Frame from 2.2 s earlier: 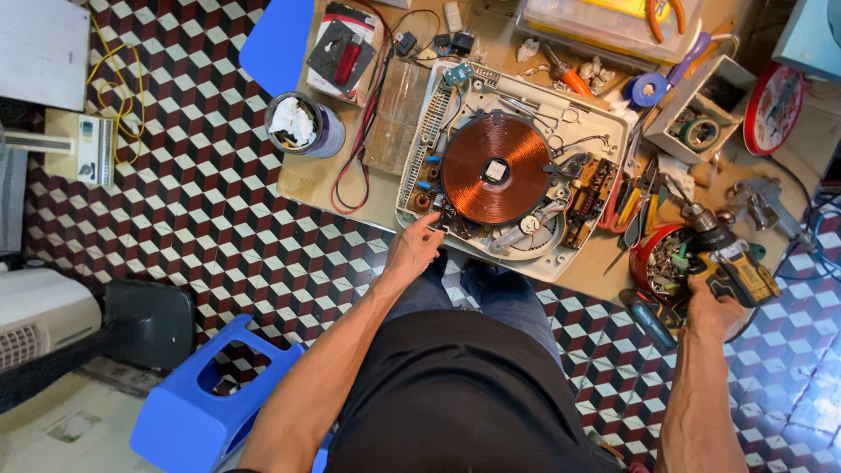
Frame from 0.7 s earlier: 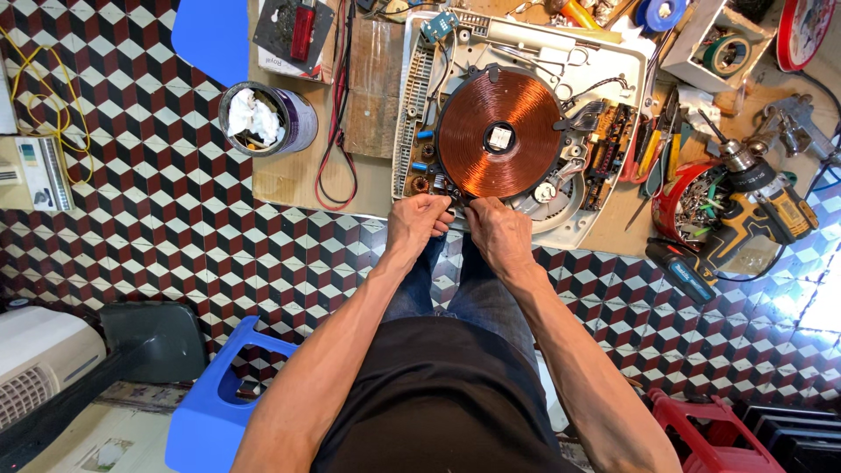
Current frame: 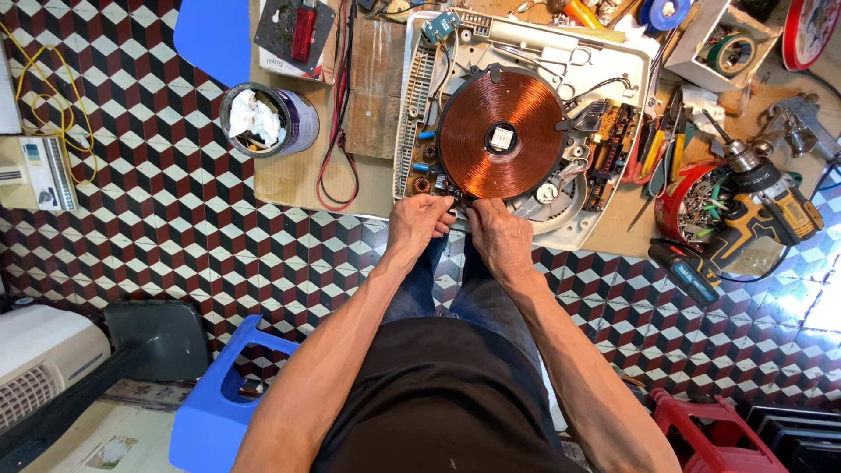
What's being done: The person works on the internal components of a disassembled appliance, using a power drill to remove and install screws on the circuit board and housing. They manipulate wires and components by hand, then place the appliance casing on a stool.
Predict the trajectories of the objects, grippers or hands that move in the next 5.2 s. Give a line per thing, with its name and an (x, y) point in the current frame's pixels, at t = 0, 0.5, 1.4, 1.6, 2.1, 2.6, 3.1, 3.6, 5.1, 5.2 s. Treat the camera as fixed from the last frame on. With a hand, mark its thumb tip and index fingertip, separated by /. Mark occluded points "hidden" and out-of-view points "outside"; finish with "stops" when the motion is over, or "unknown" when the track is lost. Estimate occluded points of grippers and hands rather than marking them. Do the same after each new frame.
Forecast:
yellow and black cordless drill: (752, 221) (752, 221) (752, 221) (752, 221) (752, 221) (752, 221) (767, 236) outside (524, 276) (525, 276)
left hand: (450, 199)/(449, 206) (434, 215)/(436, 205) (449, 222)/(446, 205) (449, 225)/(447, 206) (455, 209)/(442, 210) (450, 208)/(441, 205) (453, 200)/(450, 192) (452, 197)/(445, 197) (456, 203)/(447, 198) (456, 203)/(447, 198)
right hand: (470, 211)/(476, 210) (489, 228)/(492, 218) (486, 235)/(485, 226) (484, 233)/(484, 221) (705, 278)/(705, 278) (708, 232)/(732, 236) (724, 241)/(741, 238) (823, 346)/outside (513, 298)/(504, 279) (516, 299)/(504, 280)

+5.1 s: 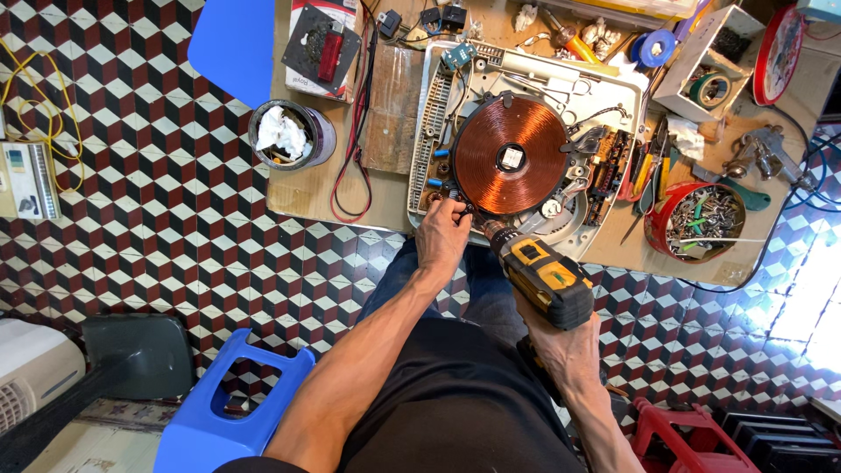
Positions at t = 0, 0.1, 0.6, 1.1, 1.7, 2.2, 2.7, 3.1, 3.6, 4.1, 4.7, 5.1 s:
yellow and black cordless drill: (543, 282) (543, 282) (515, 283) (524, 261) (510, 205) (498, 191) (501, 193) (498, 193) (504, 194) (502, 187) (491, 189) (481, 195)
opened induction cooker with copper coil: (523, 154) (523, 154) (523, 154) (522, 157) (526, 123) stops
left hand: (469, 216)/(461, 211) (469, 216)/(461, 211) (469, 214)/(462, 210) (444, 232)/(446, 230) (425, 172)/(430, 174) (449, 166)/(443, 154) (456, 163)/(447, 174) (455, 166)/(446, 173) (452, 157)/(445, 171) (451, 157)/(447, 165) (453, 161)/(445, 174) (454, 157)/(445, 174)
right hand: (528, 305)/(519, 287) (530, 306)/(518, 288) (505, 300)/(529, 239) (505, 280)/(525, 250) (497, 227)/(505, 211) (478, 215)/(489, 211) (482, 219)/(493, 221) (479, 219)/(492, 218) (481, 219)/(495, 218) (469, 209)/(489, 217) (461, 212)/(477, 204) (456, 219)/(487, 207)

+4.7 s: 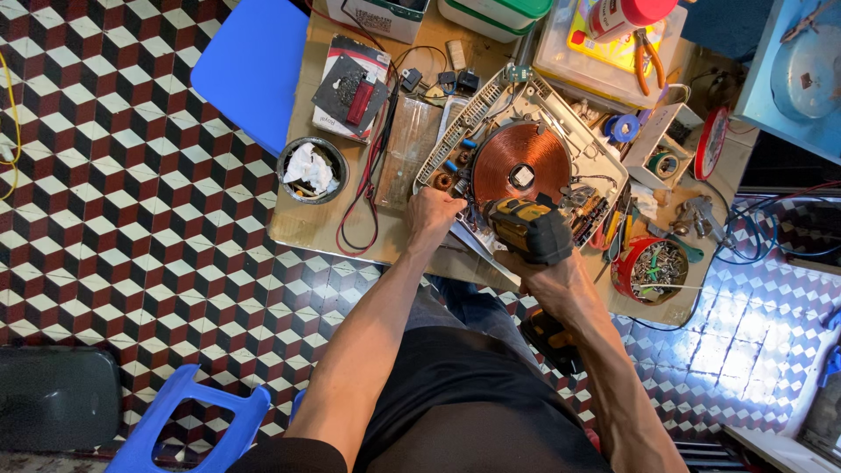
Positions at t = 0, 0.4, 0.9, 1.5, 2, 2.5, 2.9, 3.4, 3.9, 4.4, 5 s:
yellow and black cordless drill: (532, 239) (521, 244) (625, 294) (691, 282) (682, 273) (679, 279) (706, 267) stops
left hand: (462, 205)/(454, 217) (463, 202)/(454, 217) (463, 203)/(452, 211) (465, 243)/(456, 232) (465, 234)/(452, 226) (451, 221)/(442, 215) (455, 208)/(449, 203) (462, 206)/(452, 203) stops
right hand: (497, 256)/(504, 249) (490, 263)/(512, 252) (587, 303)/(591, 295) (706, 270)/(678, 261) (668, 278)/(663, 298) (648, 288)/(660, 297) (562, 260)/(559, 256) (483, 228)/(482, 222) (473, 232)/(478, 220) (474, 230)/(469, 223) (471, 225)/(463, 223)

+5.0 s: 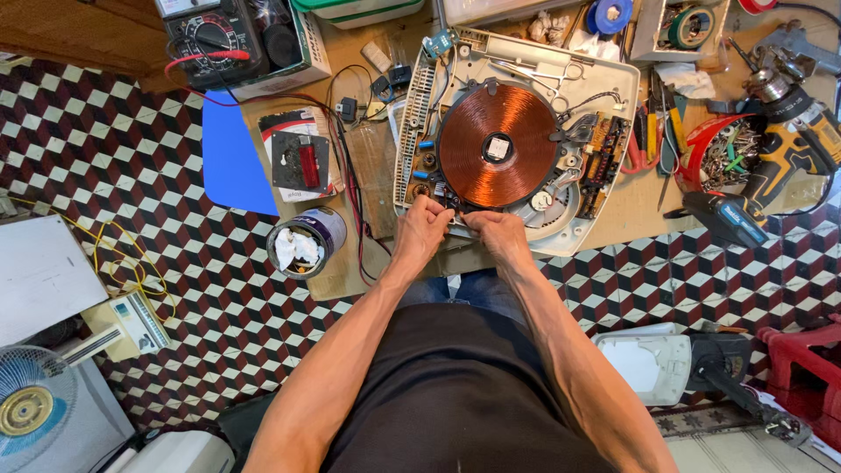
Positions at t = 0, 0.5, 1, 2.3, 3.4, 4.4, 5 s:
left hand: (451, 212)/(440, 215) (450, 216)/(438, 206) (454, 221)/(465, 214) (462, 220)/(465, 215) (459, 217)/(464, 212) (459, 218)/(465, 212) (449, 221)/(460, 218)
right hand: (470, 220)/(463, 220) (466, 224)/(462, 224) (476, 223)/(466, 222) (488, 232)/(482, 219) (477, 224)/(480, 221) (496, 221)/(486, 222) (483, 233)/(478, 227)

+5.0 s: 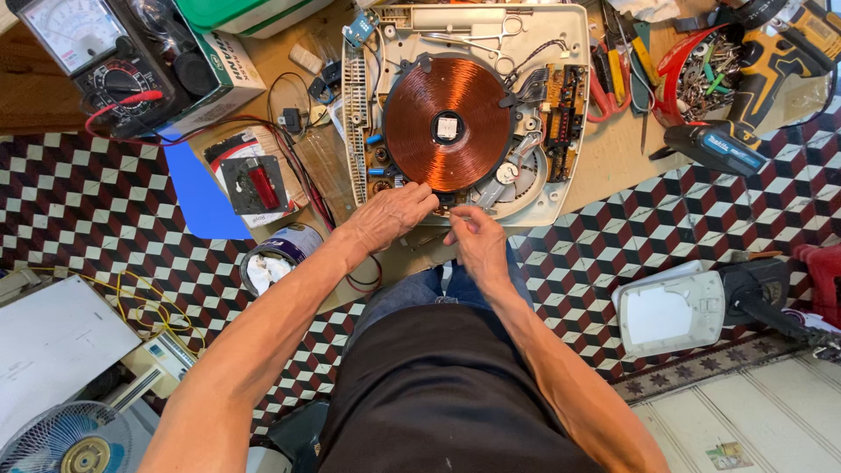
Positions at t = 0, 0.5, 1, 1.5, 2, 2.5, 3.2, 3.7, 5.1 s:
left hand: (415, 214)/(424, 209) (412, 214)/(425, 205) (404, 212)/(404, 201) (408, 229)/(401, 218) (420, 219)/(423, 214) (429, 217)/(434, 207) (424, 210)/(432, 211) (427, 206)/(433, 209) (423, 211)/(422, 197)
right hand: (453, 218)/(449, 213) (445, 217)/(442, 202) (443, 209)/(442, 208) (436, 217)/(439, 209) (440, 213)/(444, 208) (441, 214)/(443, 206) (435, 218)/(441, 211) (435, 216)/(436, 208) (438, 205)/(447, 202)

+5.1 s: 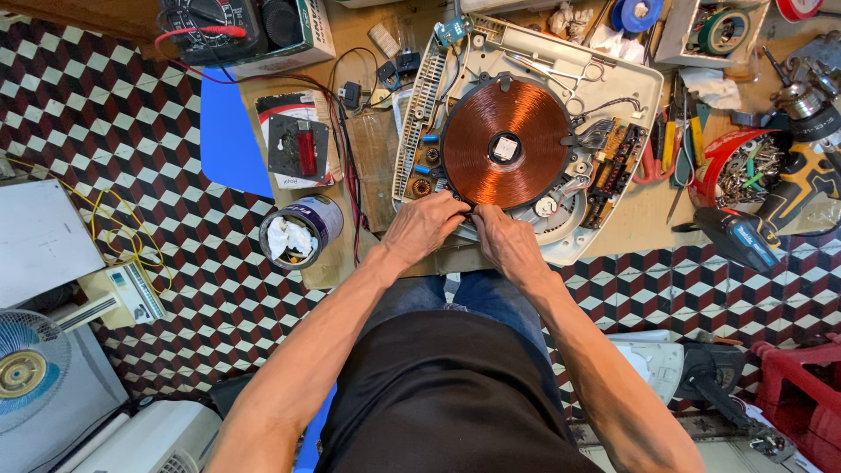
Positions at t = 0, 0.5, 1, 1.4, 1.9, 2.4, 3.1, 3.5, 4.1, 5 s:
left hand: (462, 220)/(464, 206) (443, 208)/(444, 193) (446, 217)/(444, 207) (457, 223)/(452, 201) (461, 218)/(460, 213) (452, 217)/(463, 210) (432, 213)/(431, 203) (445, 213)/(439, 207) (459, 212)/(442, 207) (464, 212)/(444, 205)

